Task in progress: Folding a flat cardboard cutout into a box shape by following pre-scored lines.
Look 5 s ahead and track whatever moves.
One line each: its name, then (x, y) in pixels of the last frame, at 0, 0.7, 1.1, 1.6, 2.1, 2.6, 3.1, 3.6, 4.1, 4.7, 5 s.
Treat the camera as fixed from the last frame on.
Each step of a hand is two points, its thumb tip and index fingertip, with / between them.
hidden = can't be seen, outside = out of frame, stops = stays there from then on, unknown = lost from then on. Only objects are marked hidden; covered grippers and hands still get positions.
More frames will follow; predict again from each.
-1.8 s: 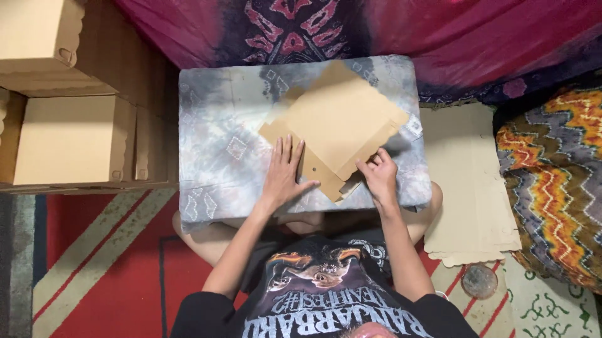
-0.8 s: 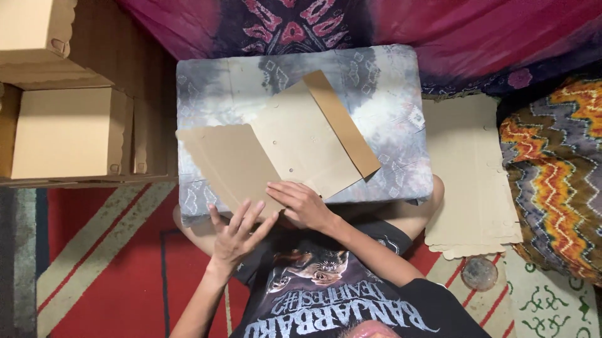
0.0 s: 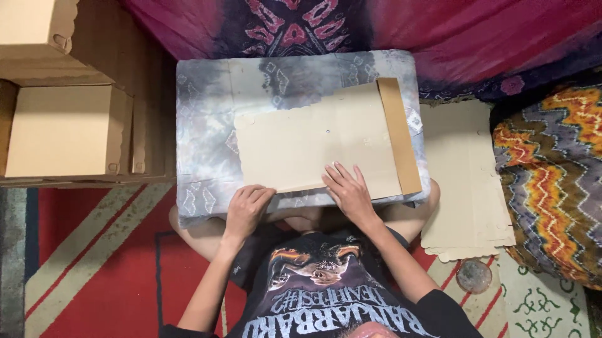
left hand: (268, 197)/(273, 192) (290, 209)/(296, 185) (306, 211)/(295, 184) (292, 210)/(281, 187) (294, 212)/(284, 188) (285, 210)/(278, 187) (270, 210)/(265, 191) (273, 210)/(269, 191) (262, 206)/(265, 191) (265, 197)/(272, 188) (294, 207)/(285, 182)
right hand: (324, 191)/(320, 178) (302, 191)/(298, 186) (305, 203)/(297, 185) (319, 197)/(317, 183) (303, 201)/(297, 187) (299, 203)/(295, 187) (319, 199)/(317, 184) (291, 205)/(288, 188) (298, 205)/(293, 187) (337, 200)/(324, 186) (336, 202)/(320, 184)

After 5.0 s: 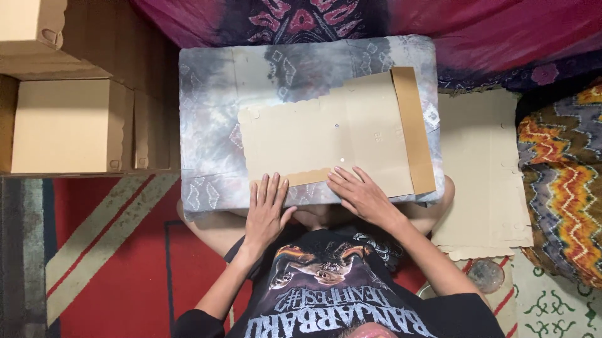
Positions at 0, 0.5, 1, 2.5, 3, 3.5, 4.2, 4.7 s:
flat cardboard box cutout: (337, 137) (326, 140) (320, 142) (320, 145) (318, 146) (319, 143) (321, 142) (326, 138)
left hand: (297, 206)/(288, 180) (279, 212)/(270, 190) (249, 214)/(246, 198) (245, 210)/(240, 202) (245, 212)/(240, 201) (245, 209)/(239, 200) (247, 197)/(241, 202) (253, 192)/(247, 189)
right hand: (341, 201)/(326, 182) (285, 214)/(275, 193) (268, 217)/(256, 195) (308, 210)/(311, 187) (252, 227)/(245, 200) (261, 221)/(251, 195) (310, 212)/(310, 185) (318, 202)/(320, 179)

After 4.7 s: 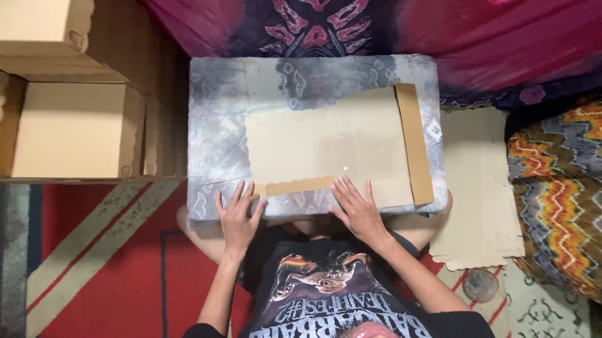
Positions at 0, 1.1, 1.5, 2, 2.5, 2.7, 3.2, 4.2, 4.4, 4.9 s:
flat cardboard box cutout: (339, 148) (353, 138) (356, 137) (355, 137) (356, 136) (359, 138) (360, 138) (328, 154) stops
left hand: (265, 200)/(260, 197) (295, 205)/(284, 178) (301, 205)/(284, 178) (305, 204)/(298, 176) (301, 203)/(282, 175) (310, 199)/(289, 173) (332, 188)/(322, 160) (322, 189)/(298, 159) (324, 190)/(298, 157) (328, 190)/(298, 156)
right hand: (328, 211)/(330, 188) (304, 199)/(308, 176) (334, 196)/(338, 177) (299, 200)/(301, 177) (342, 199)/(338, 177) (354, 195)/(348, 176) (361, 196)/(359, 176) (325, 190)/(331, 173) (327, 192)/(328, 188) (332, 206)/(329, 193)

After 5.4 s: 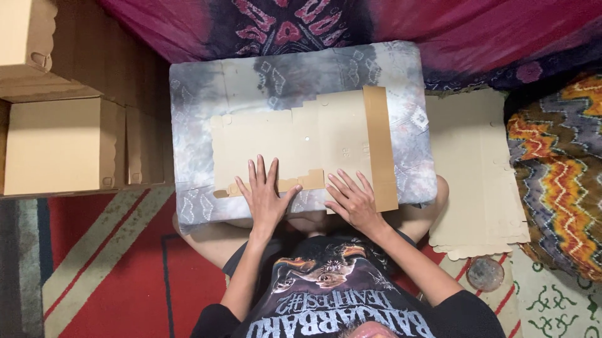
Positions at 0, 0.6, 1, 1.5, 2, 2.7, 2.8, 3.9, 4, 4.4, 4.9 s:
flat cardboard box cutout: (307, 150) (307, 151) (314, 151) (303, 145) (287, 141) stops
left hand: (301, 188)/(276, 160) (303, 201)/(320, 188) (343, 218)/(333, 183) (325, 209)/(329, 185) (306, 179)/(305, 173) (305, 173)/(299, 156) (304, 172)/(300, 155) (309, 219)/(308, 183) (307, 220)/(306, 183) (300, 221)/(299, 183) (306, 219)/(314, 182)
right hand: (324, 203)/(325, 187) (340, 218)/(333, 190) (362, 220)/(360, 181) (354, 207)/(348, 179) (355, 170)/(351, 158) (343, 169)/(353, 145) (345, 167)/(354, 146) (319, 205)/(314, 181) (322, 204)/(318, 180) (344, 199)/(346, 176) (310, 207)/(309, 180)

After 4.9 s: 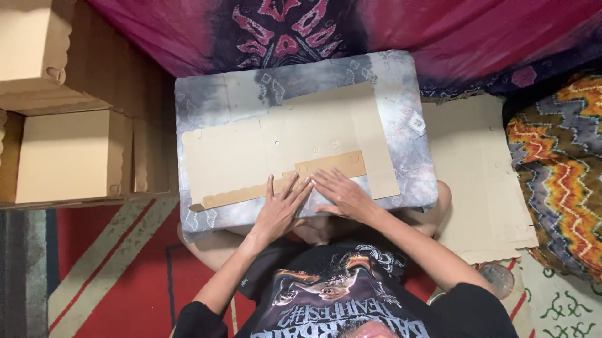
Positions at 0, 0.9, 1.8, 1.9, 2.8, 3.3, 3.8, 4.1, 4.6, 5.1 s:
left hand: (307, 222)/(314, 184) (293, 222)/(298, 184) (305, 221)/(313, 183) (303, 221)/(311, 184) (297, 222)/(304, 185) (296, 223)/(303, 184) (310, 222)/(303, 184) (307, 223)/(299, 186) (300, 211)/(299, 196) (358, 192)/(359, 175)
right hand: (311, 209)/(309, 183) (359, 195)/(362, 175) (316, 205)/(316, 185) (325, 203)/(325, 183) (340, 197)/(345, 179) (311, 207)/(309, 186) (356, 196)/(358, 176) (369, 204)/(369, 177) (380, 197)/(371, 185) (367, 189)/(365, 184)

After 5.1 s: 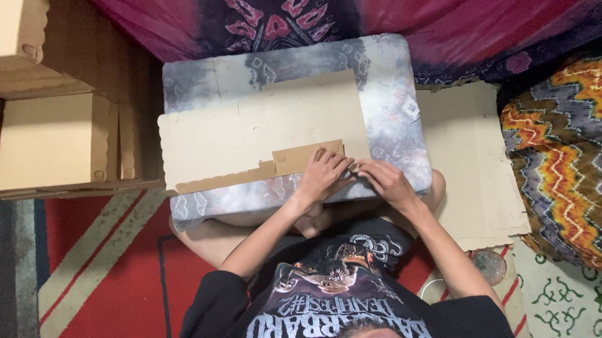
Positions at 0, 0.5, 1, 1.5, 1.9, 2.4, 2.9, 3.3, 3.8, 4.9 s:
left hand: (350, 179)/(351, 161) (351, 156)/(346, 134) (349, 171)/(350, 156) (355, 192)/(346, 163) (359, 202)/(352, 163) (349, 180)/(351, 165) (348, 177)/(351, 160) (350, 179)/(349, 165) (351, 183)/(353, 157) (315, 203)/(313, 173)
right hand: (358, 174)/(356, 169) (359, 160)/(356, 155) (353, 166)/(347, 158) (353, 174)/(347, 165) (359, 169)/(353, 161) (356, 168)/(349, 161) (363, 170)/(356, 160) (356, 172)/(350, 161) (372, 168)/(368, 157) (337, 177)/(346, 149)

